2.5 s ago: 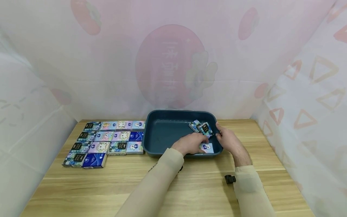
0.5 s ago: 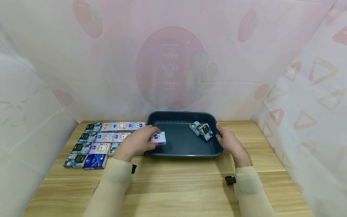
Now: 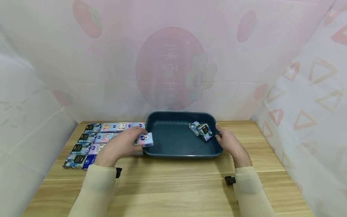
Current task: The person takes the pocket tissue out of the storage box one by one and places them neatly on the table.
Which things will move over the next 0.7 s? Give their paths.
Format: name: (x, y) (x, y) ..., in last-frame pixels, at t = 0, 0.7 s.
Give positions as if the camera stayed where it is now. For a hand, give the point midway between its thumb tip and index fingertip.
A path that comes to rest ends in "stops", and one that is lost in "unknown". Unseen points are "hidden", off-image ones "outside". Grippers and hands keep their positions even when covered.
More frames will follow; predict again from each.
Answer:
pastel cartoon tissue pack: (144, 140) (128, 149)
left hand: (142, 140) (127, 150)

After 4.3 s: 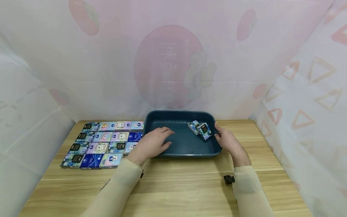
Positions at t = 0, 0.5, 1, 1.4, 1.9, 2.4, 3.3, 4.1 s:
blue floral tissue pack with black label: (204, 131) (204, 131) (204, 131) (205, 132) (206, 132) (200, 134) (194, 132) (176, 127)
blue floral tissue pack with black label: (195, 127) (195, 127) (195, 127) (195, 127) (193, 125) (186, 125) stops
left hand: (168, 139) (184, 136) (194, 135) (203, 136) (203, 137) (199, 135) (194, 132) (177, 128)

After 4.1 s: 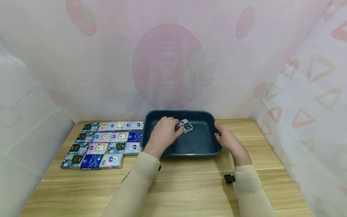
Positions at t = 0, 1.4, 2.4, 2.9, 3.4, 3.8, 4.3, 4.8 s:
blue floral tissue pack with black label: (176, 127) (141, 138) (131, 152) (133, 157) (133, 159) (134, 161) hidden hidden
left hand: (176, 128) (142, 138) (132, 153) (135, 156) (135, 160) (131, 163) (139, 152) (156, 144)

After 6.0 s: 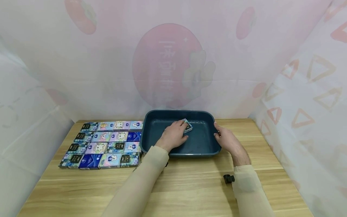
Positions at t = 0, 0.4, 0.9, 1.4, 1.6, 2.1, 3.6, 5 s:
blue floral tissue pack with black label: (186, 126) (186, 126) (187, 127) (188, 130) (188, 132) (188, 134) (171, 134) (159, 160)
left hand: (183, 130) (184, 131) (184, 133) (184, 133) (185, 135) (186, 136) (171, 135) (159, 158)

